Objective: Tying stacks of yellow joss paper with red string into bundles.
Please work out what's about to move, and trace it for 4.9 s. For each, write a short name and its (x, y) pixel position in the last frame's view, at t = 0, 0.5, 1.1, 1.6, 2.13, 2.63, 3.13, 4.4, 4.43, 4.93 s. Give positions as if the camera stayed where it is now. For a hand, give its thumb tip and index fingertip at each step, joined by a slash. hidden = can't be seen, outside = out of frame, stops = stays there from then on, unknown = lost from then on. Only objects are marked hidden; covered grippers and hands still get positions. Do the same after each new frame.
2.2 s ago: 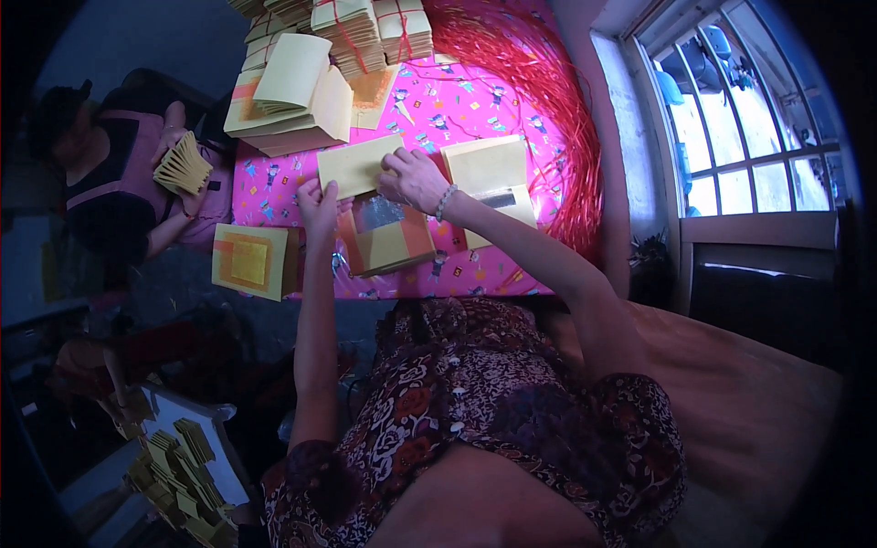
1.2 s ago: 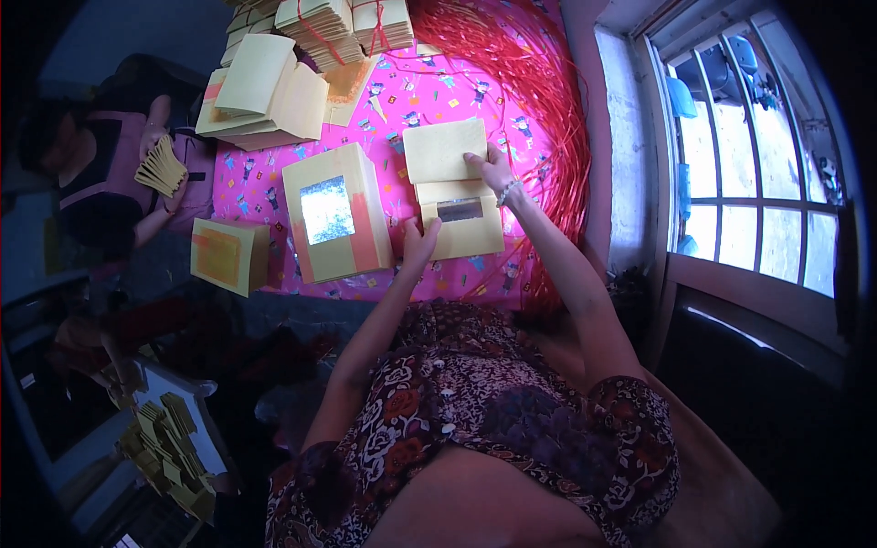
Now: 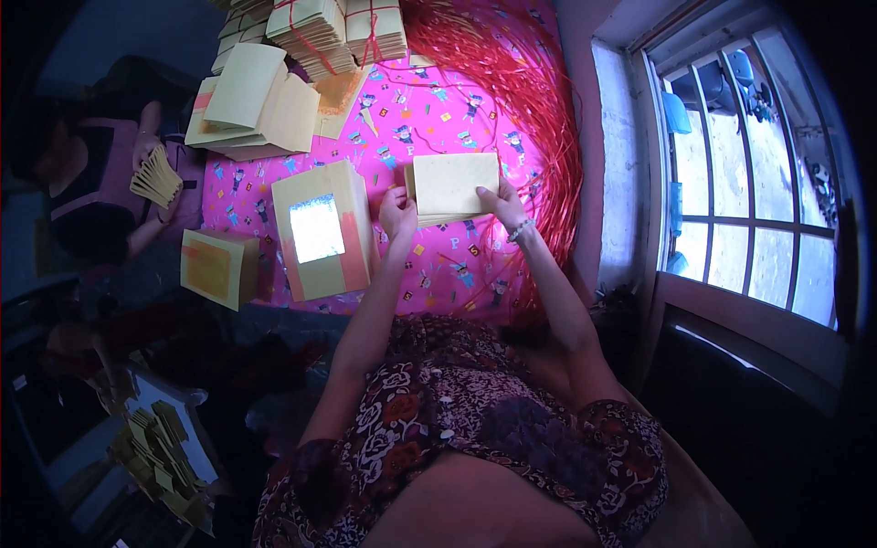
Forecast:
folded yellow joss paper packet: (455, 184) (444, 189) (440, 188) (437, 189) (443, 185) stops
left hand: (413, 194)/(401, 188) (404, 194)/(403, 192) (426, 201)/(402, 196) (459, 222)/(440, 186) (456, 227)/(436, 188) (455, 228)/(436, 184) (466, 239)/(439, 182) (342, 286)/(329, 252) stops
right hand: (478, 188)/(477, 177) (467, 194)/(476, 189) (468, 197)/(487, 181) (468, 180)/(481, 170) (452, 161)/(443, 161) (450, 192)/(464, 160) (457, 196)/(464, 163) (367, 281)/(368, 264) (367, 281)/(368, 264) (365, 272)/(372, 266)

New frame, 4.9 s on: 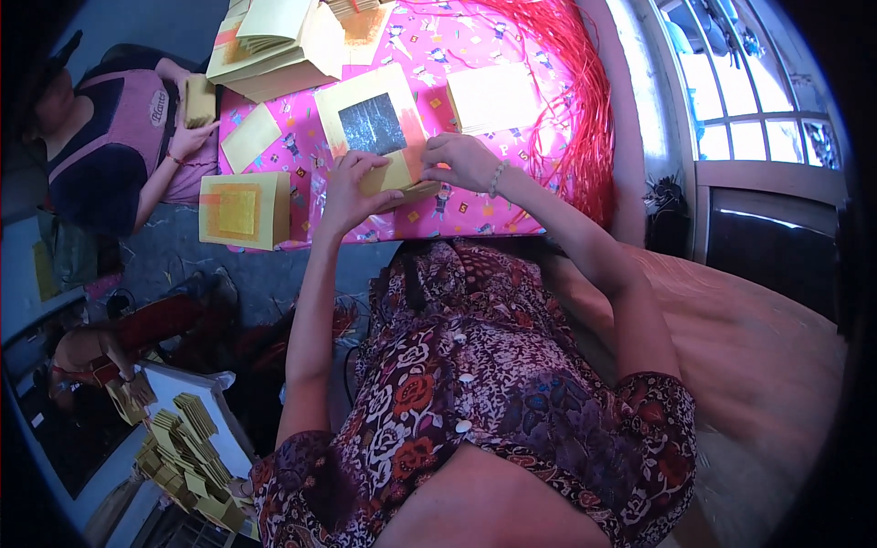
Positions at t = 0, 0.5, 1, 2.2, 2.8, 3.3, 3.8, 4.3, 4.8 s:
yellow joss paper packet with silver foil: (371, 129) (368, 126) (365, 112) (361, 106) (362, 108) (361, 105) (362, 106) (363, 105) (359, 96)
left hand: (398, 195)/(385, 164) (377, 195)/(372, 162) (335, 143)/(331, 144) (336, 139)/(325, 119) (336, 135)/(327, 118) (359, 138)/(332, 116) (368, 134)/(330, 115) (370, 138)/(329, 115) (334, 121)/(300, 122)
right hand: (427, 179)/(433, 173) (421, 157)/(428, 151) (414, 140)/(413, 115) (402, 107)/(426, 118) (402, 110)/(424, 119) (398, 106)/(415, 100) (384, 135)/(395, 125) (385, 134)/(395, 123) (386, 130)/(383, 124)

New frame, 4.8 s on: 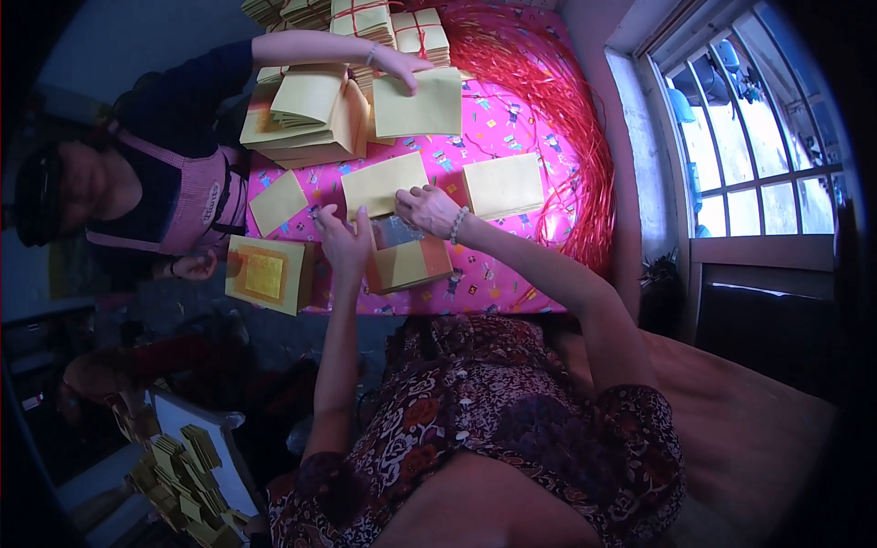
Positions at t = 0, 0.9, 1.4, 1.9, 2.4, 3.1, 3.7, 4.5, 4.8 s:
yellow joss paper packet with silver foil: (385, 185) (491, 178) (491, 188) (492, 188) (502, 180) stops
yellow joss paper packet with silver foil: (401, 242) (401, 242) (401, 242) (401, 242) (401, 242) (401, 242) (393, 222) (390, 220) (387, 218)
left hand: (363, 209)/(332, 205) (463, 200)/(460, 192) (467, 209)/(460, 211) (469, 209)/(457, 206) (490, 211)/(461, 195) (417, 283)/(408, 250) (419, 283)/(410, 250) (392, 282)/(383, 247) (363, 242)/(358, 230)
right hand: (408, 216)/(406, 210) (517, 181)/(522, 178) (513, 188)/(524, 182) (514, 192)/(529, 180) (529, 178)/(550, 171) (442, 273)/(440, 254) (438, 265)/(444, 255) (438, 254)/(437, 245) (431, 235)/(434, 221)

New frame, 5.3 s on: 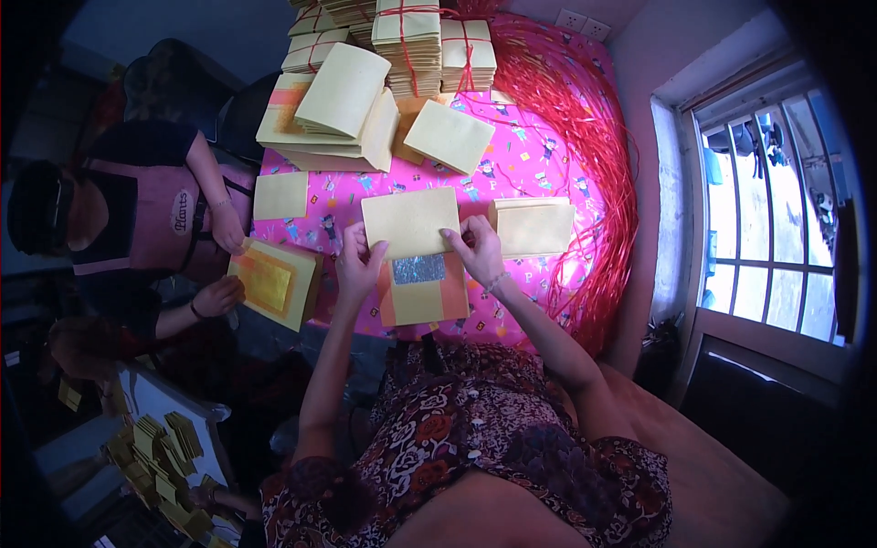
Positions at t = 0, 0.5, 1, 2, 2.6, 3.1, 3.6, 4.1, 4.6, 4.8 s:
yellow joss paper packet with silver foil: (411, 222) (410, 221) (409, 223) (410, 220) (406, 216) (403, 211) (507, 227) (512, 220) stops
left hand: (386, 242)/(371, 226) (383, 242)/(365, 218) (383, 241)/(374, 230) (410, 246)/(388, 233) (403, 240)/(381, 226) (368, 218)/(355, 216) (474, 242)/(469, 233) (483, 229)/(474, 227) (485, 233)/(475, 229) (492, 235)/(479, 228)
right hand: (446, 233)/(462, 238) (445, 231)/(464, 237) (443, 230)/(462, 236) (426, 250)/(439, 246) (420, 250)/(431, 234) (421, 243)/(427, 236) (539, 239)/(544, 225) (543, 229)/(551, 226) stops

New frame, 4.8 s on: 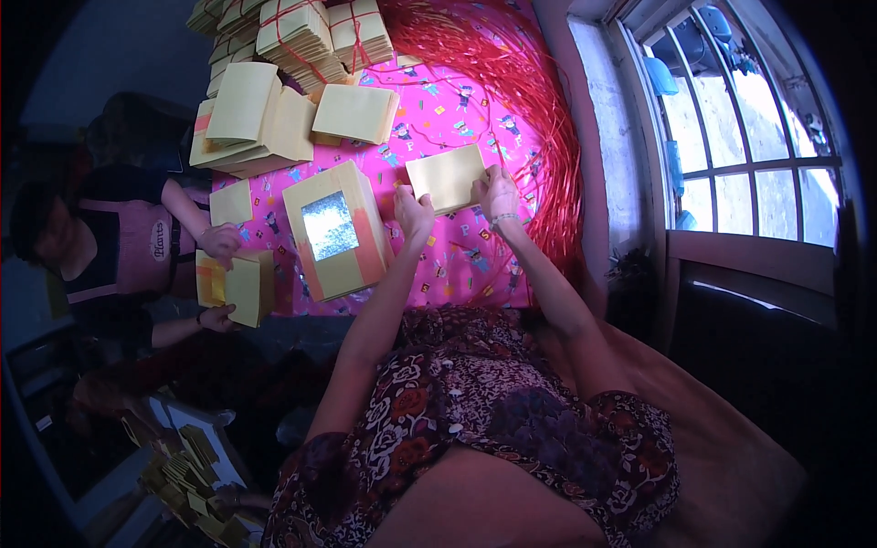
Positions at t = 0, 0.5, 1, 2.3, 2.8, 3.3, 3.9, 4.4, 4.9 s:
yellow joss paper packet with silver foil: (330, 227) (330, 227) (330, 227) (326, 233) (325, 234) (323, 237) (315, 201) stops
left hand: (427, 196)/(413, 192) (432, 191)/(404, 176) (358, 272)/(348, 253) (364, 284)/(352, 257) (365, 284)/(352, 255) (320, 253)/(315, 241) (313, 221)/(294, 211) stops
right hand: (479, 183)/(490, 174) (486, 169)/(500, 166) (412, 243)/(412, 227) (388, 265)/(394, 255) (388, 261)/(393, 254) (371, 240)/(380, 233) (364, 206)/(381, 203) stops

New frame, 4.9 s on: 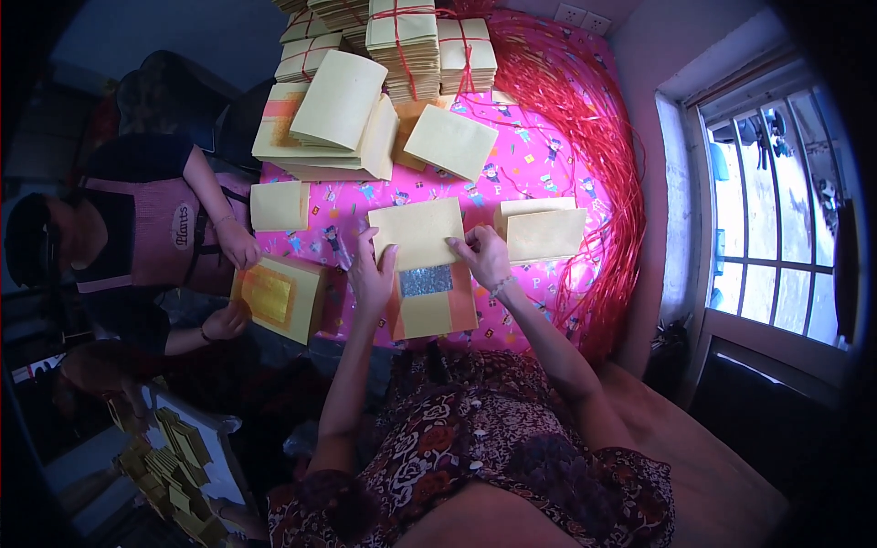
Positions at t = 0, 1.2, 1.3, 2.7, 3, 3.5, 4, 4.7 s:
yellow joss paper packet with silver foil: (417, 233) (416, 230) (416, 230) (459, 219) (525, 229) (518, 223) (525, 224) (529, 218)
left hand: (394, 248)/(374, 232) (423, 258)/(397, 241) (423, 257)/(397, 240) (421, 251)/(404, 232) (496, 247)/(488, 234) (493, 234)/(482, 228) (501, 236)/(485, 227) (509, 233)/(485, 217)
right hand: (451, 243)/(468, 246) (435, 262)/(446, 258) (435, 261)/(446, 257) (508, 248)/(535, 216) (561, 236)/(565, 224) (553, 227)/(556, 219) (556, 227)/(563, 222) (565, 217)/(565, 219)

